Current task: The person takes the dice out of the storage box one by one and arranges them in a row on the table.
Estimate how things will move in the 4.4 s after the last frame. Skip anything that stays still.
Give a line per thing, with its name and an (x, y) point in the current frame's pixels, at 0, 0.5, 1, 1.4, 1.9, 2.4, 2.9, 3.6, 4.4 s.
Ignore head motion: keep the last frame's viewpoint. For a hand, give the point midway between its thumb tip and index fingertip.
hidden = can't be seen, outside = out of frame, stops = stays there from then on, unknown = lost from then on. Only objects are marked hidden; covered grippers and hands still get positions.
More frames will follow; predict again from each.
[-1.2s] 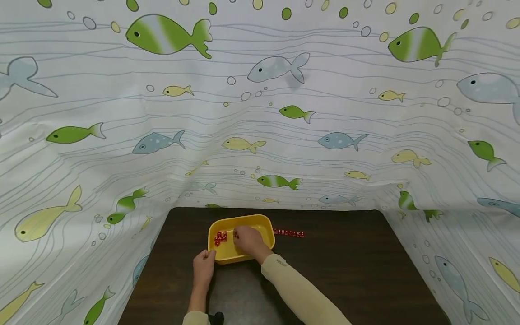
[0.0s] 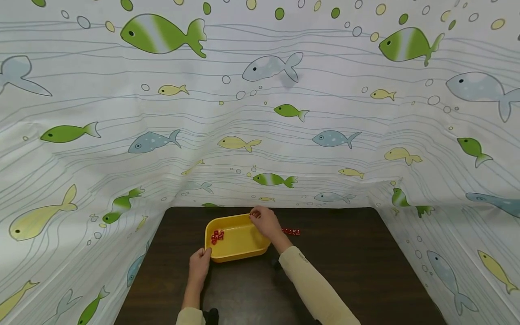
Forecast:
red die: (253, 214) (267, 211) (280, 210) (293, 214) (304, 227) (303, 231) (303, 231) (304, 231) hidden
right hand: (245, 217) (259, 214) (272, 212) (287, 216) (300, 228) (301, 233) (299, 233) (301, 232) (275, 218)

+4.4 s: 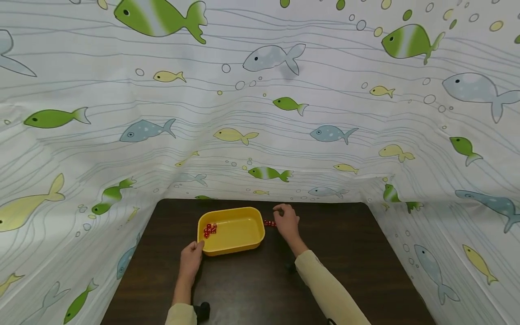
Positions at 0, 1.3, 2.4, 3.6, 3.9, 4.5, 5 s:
red die: hidden (213, 231) (216, 234) (221, 224) (225, 221) (237, 215) (251, 209)
right hand: (270, 212) (207, 235) (209, 241) (213, 230) (216, 225) (230, 217) (244, 209)

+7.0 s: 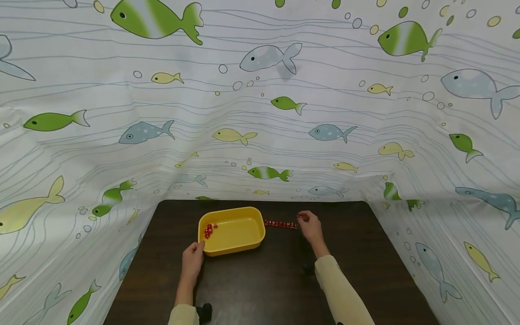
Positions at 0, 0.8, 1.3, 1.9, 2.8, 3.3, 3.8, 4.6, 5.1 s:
red die: (300, 217) (301, 225) stops
right hand: (296, 218) (299, 226) (297, 226) (299, 227) (266, 213) (236, 220) (219, 227) (213, 232) (210, 233)

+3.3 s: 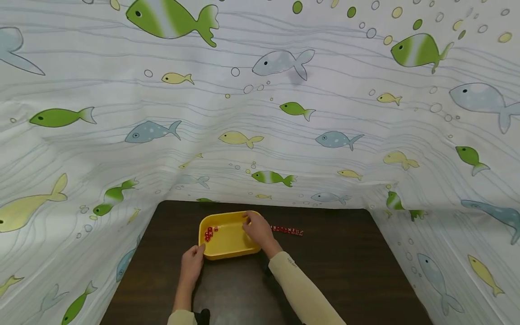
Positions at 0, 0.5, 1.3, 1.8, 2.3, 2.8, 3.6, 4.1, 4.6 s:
red die: (216, 229) (216, 229) (216, 229) (216, 230) (220, 232) (223, 230) (235, 223) (243, 221) (255, 218)
right hand: (239, 223) (220, 230) (214, 235) (211, 236) (214, 238) (216, 237) (226, 228) (236, 225) (246, 221)

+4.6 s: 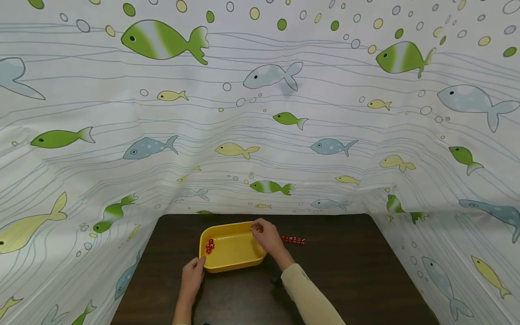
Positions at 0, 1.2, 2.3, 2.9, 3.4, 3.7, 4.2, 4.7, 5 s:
red die: (254, 227) (295, 226) (311, 239) (308, 240) stops
right hand: (246, 231) (289, 227) (306, 242) (304, 244) (306, 240) (308, 236) (276, 222) (229, 239) (213, 245)

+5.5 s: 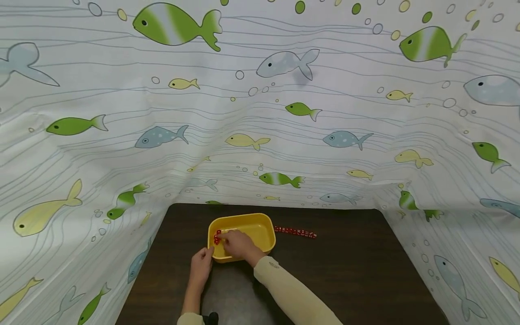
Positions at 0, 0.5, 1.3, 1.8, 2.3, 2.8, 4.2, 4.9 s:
red die: (217, 242) (218, 243) (222, 244) (224, 241) (228, 236) (230, 232) (252, 223) (269, 221)
right hand: (214, 243) (213, 247) (214, 252) (215, 249) (217, 244) (220, 237) (246, 226) (264, 222)

